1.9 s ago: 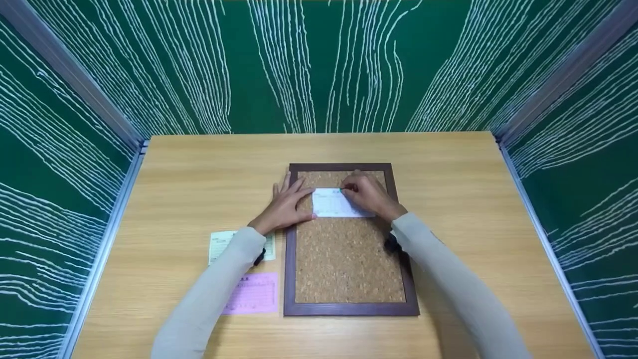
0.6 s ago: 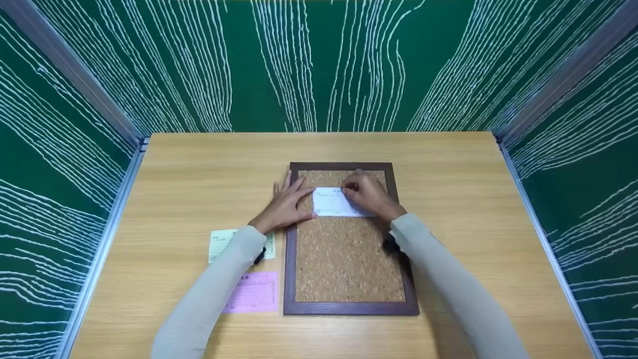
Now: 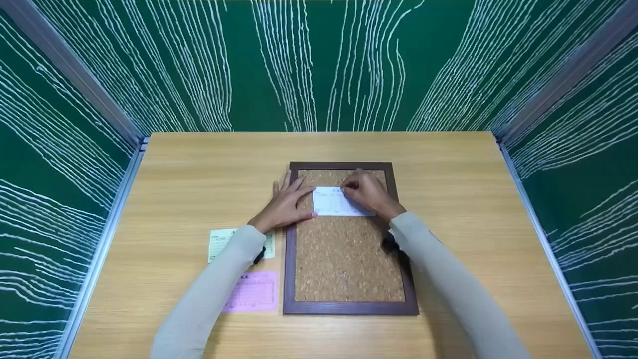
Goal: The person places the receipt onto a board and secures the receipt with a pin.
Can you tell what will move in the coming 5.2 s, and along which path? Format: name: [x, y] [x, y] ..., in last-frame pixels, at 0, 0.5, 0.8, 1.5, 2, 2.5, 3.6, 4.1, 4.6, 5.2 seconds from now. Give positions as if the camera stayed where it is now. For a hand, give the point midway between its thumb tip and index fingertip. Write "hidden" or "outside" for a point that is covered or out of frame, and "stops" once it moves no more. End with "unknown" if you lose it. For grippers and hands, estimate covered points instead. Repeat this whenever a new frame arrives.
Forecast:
right hand: [355, 188] [356, 190] [356, 189] [361, 186] [369, 188] [382, 188] [405, 197] stops

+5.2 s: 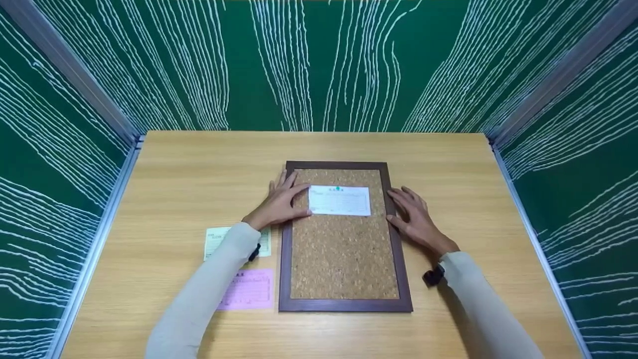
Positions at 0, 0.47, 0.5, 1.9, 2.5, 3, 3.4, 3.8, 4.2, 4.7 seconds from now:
left hand: [324, 196] [317, 192] [316, 191] [280, 206] [264, 210] [253, 214] [245, 217] [241, 221] [235, 223] [231, 226]

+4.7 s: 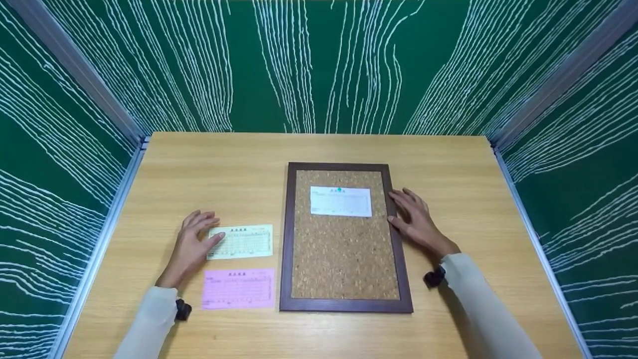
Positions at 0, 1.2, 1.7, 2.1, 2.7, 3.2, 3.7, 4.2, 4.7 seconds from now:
light green receipt: [240, 242] [238, 242] [238, 241] [239, 240] [238, 242] [236, 241] [236, 239] [239, 226] [241, 222]
left hand: [234, 226] [226, 228] [224, 229] [225, 230] [224, 229] [223, 226] [223, 225] [221, 223] [224, 218]

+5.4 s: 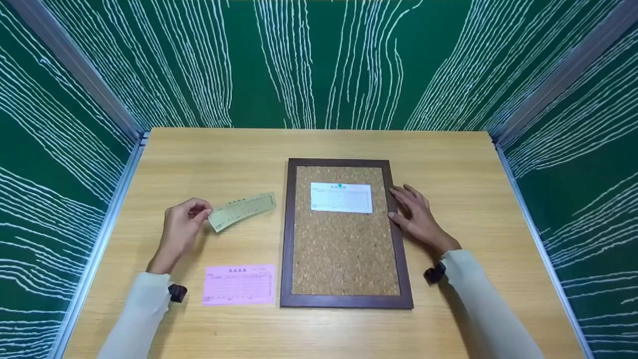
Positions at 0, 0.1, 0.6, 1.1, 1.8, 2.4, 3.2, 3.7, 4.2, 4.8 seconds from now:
light green receipt: [241, 210] [241, 210] [244, 209] [253, 207] [260, 207] [266, 208] [271, 210] [275, 212] [283, 214] [295, 214]
left hand: [224, 209] [224, 208] [227, 207] [236, 204] [243, 204] [249, 205] [253, 206] [257, 207] [265, 209] [276, 208]
right hand: [402, 199] [402, 199] [403, 199] [404, 199] [400, 200] [382, 204] [353, 212] [338, 212] [331, 214] [338, 217]

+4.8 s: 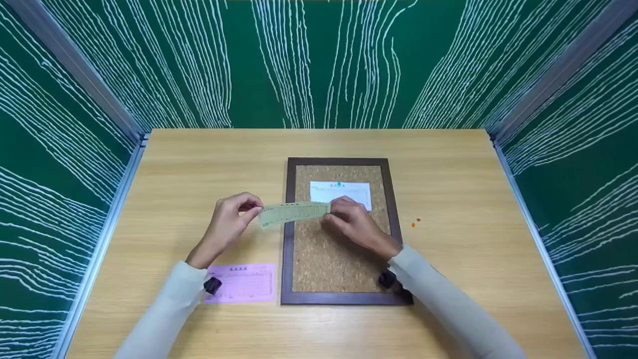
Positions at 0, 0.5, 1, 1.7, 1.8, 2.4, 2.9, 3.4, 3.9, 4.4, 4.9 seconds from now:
light green receipt: [294, 212] [310, 212] [324, 216] [335, 219] [336, 219] [340, 223] stops
left hand: [276, 206] [290, 203] [303, 202] [315, 203] [316, 202] [321, 206] [322, 207] [322, 206] [324, 208] stops
right hand: [337, 215] [354, 219] [367, 226] [376, 232] [377, 233] [381, 237] [380, 240] [380, 240] [384, 240] stops

